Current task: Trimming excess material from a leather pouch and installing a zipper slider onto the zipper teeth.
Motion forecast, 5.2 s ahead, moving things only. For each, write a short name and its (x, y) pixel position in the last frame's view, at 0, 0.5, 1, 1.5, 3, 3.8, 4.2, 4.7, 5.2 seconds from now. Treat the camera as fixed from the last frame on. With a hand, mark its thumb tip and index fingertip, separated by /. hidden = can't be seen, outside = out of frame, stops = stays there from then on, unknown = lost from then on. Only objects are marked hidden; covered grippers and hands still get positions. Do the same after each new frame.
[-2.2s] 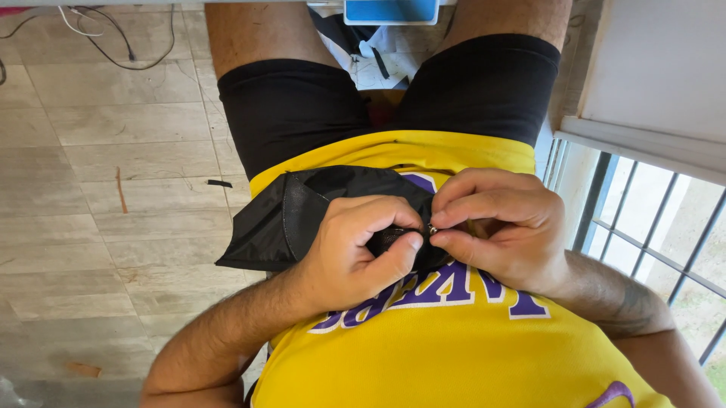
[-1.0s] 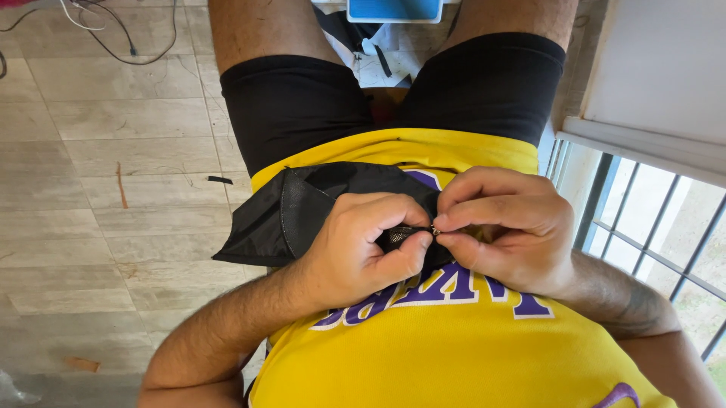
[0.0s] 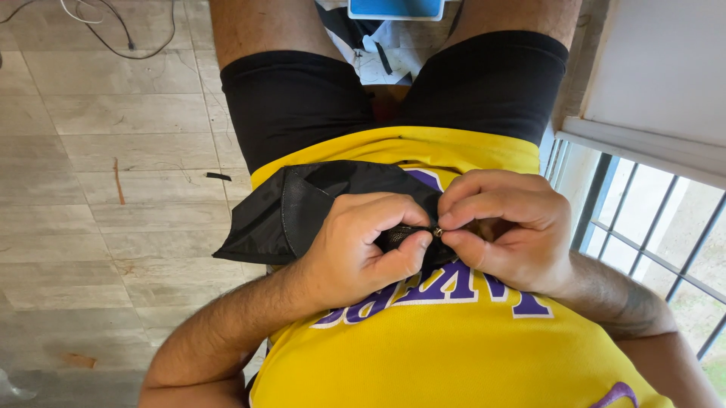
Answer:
black leather and fabric pouch: (323, 210) (329, 209) (333, 208) (324, 212) (343, 211) (342, 204) (337, 204) (335, 203) (331, 198)
metal zipper slider: (438, 231) (439, 236) (431, 231) (427, 227) (387, 280) (387, 271) (389, 272) (390, 268) (394, 253)
left hand: (431, 232)/(434, 234) (422, 234)/(425, 236) (424, 236)/(421, 228) (416, 233)/(418, 227) (376, 265)/(385, 269) (383, 258)/(382, 267) (385, 260)/(388, 262) (386, 259)/(385, 267) (385, 245)/(387, 244)
right hand: (439, 236)/(442, 224) (482, 233)/(451, 212) (449, 268)/(443, 246) (450, 283)/(436, 262) (413, 278)/(414, 235) (400, 275)/(404, 238) (394, 261)/(387, 256) (402, 260)/(394, 252) (405, 248)/(395, 220)

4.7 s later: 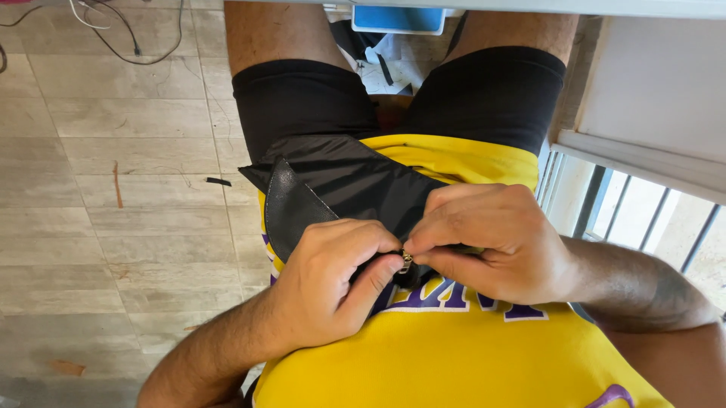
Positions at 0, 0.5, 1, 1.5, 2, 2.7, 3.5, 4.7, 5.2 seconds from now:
black leather and fabric pouch: (349, 202) (345, 198) (346, 199) (341, 198) (333, 198) (333, 192) (366, 169) (345, 202) (360, 198)
metal zipper slider: (406, 261) (408, 247) (409, 249) (402, 244) (398, 248) (414, 233) outside hidden hidden
red-handled scissors: hidden hidden hidden hidden hidden hidden hidden (555, 153) (432, 196)
left hand: (398, 256)/(396, 264) (396, 243)/(397, 243) (394, 244)/(397, 241) (402, 256)/(396, 237) (416, 254)/(392, 263) (417, 253)/(400, 257) (408, 235)/(380, 239) (398, 208)/(390, 202) (414, 194)/(401, 199)
right hand: (413, 256)/(405, 249) (414, 247)/(405, 220) (423, 257)/(426, 208) (408, 261)/(410, 248) (419, 250)/(413, 245) (432, 233)/(429, 231) (480, 31)/outside (568, 253)/(521, 169) (430, 250)/(417, 191)

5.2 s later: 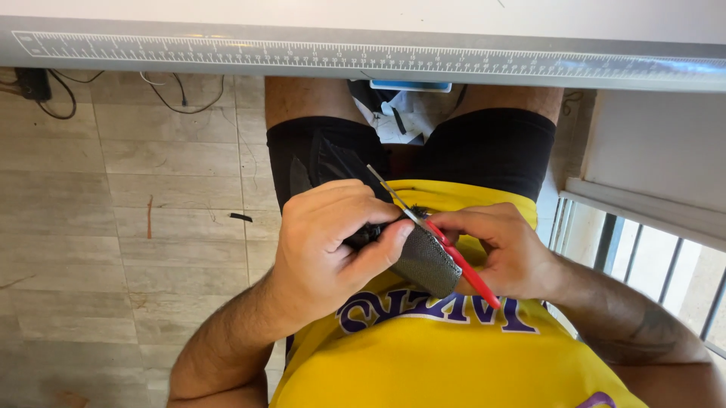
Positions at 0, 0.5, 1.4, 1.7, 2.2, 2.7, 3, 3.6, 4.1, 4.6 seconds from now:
black leather and fabric pouch: (372, 227) (368, 232) (407, 207) (412, 211) (403, 210) (407, 210) (405, 213) (391, 222) (394, 210) (391, 212)
red-handled scissors: (429, 228) (428, 231) (443, 227) (483, 204) (449, 229) (448, 229) (465, 216) (485, 186) (485, 164) (454, 195)
left hand: (412, 224)/(404, 228) (406, 224)/(399, 228) (425, 239)/(405, 246) (425, 236)/(414, 243) (424, 241)/(413, 245) (421, 240)/(422, 242) (424, 236)/(416, 240) (425, 237)/(419, 223) (409, 207)/(413, 205) (408, 216)/(411, 218)
right hand: (431, 278)/(420, 227) (424, 275)/(421, 228) (428, 262)/(439, 231) (448, 245)/(464, 221) (431, 257)/(434, 227) (430, 255)/(439, 232) (438, 267)/(439, 220) (437, 246)/(437, 224) (436, 226)/(434, 189) (443, 213)/(435, 190)

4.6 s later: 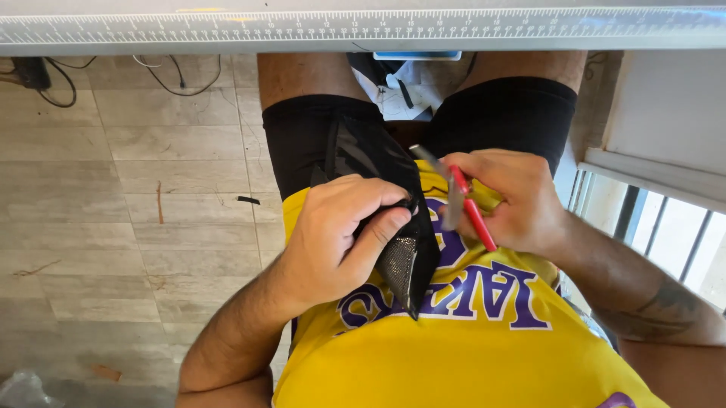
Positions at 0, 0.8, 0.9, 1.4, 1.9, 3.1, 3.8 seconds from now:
red-handled scissors: (456, 187) (455, 214) (456, 214) (476, 200) (459, 213) (459, 209) (462, 207)
left hand: (405, 211)/(409, 212) (417, 233)/(411, 237) (415, 233)/(411, 237) (411, 233)/(405, 236) (417, 234)/(406, 243) (414, 228)/(415, 227) (414, 229)/(408, 226)
right hand: (447, 201)/(438, 176) (462, 229)/(455, 196) (464, 225)/(458, 197) (470, 229)/(471, 191) (460, 225)/(461, 197) (457, 213)/(465, 192) (460, 222)/(470, 190)

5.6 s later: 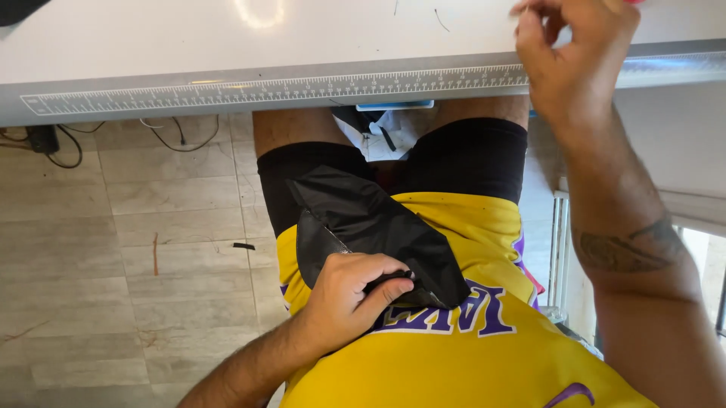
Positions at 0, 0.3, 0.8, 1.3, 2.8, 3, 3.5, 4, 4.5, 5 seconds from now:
black leather and fabric pouch: (372, 240) (372, 236) (361, 237) (360, 238) (301, 268) (284, 250) (292, 245) (313, 247) (320, 246) (321, 242)
metal zipper slider: hidden (430, 245) (415, 266) (412, 269) (311, 319) (301, 293) (311, 274) (326, 277) (334, 270) (337, 268)
left hand: (412, 283)/(412, 275) (405, 279)/(407, 276) (407, 273)/(404, 277) (409, 273)/(405, 279) (294, 306)/(305, 297) (277, 301)/(295, 274) (287, 291)/(309, 274) (310, 288)/(334, 279) (319, 276)/(335, 274) (326, 274)/(344, 267)
right hand: (525, 34)/(498, 40) (430, 242)/(426, 240) (416, 268)/(408, 257) (414, 266)/(409, 265) (395, 272)/(375, 272) (370, 264)/(350, 266) (356, 256)/(342, 263) (351, 257)/(331, 230) (342, 266)/(325, 245) (337, 266)/(324, 255)

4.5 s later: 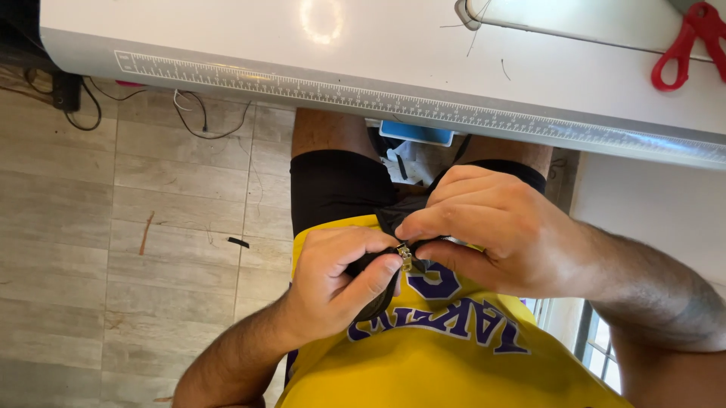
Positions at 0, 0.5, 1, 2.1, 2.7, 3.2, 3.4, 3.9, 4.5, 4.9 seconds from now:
left hand: (396, 257)/(399, 261) (398, 258)/(405, 258) (400, 256)/(404, 262) (397, 243)/(389, 257) (393, 241)/(396, 249) (388, 240)/(392, 249) (390, 238)/(393, 252) (397, 239)/(399, 250) (396, 246)/(402, 247) (393, 244)/(394, 248)
right hand: (414, 253)/(404, 231) (411, 252)/(401, 240) (410, 255)/(402, 240) (409, 236)/(399, 246) (412, 246)/(406, 232) (413, 251)/(413, 231) (411, 251)/(415, 230) (414, 251)/(421, 227) (407, 247)/(403, 235) (411, 241)/(404, 240)

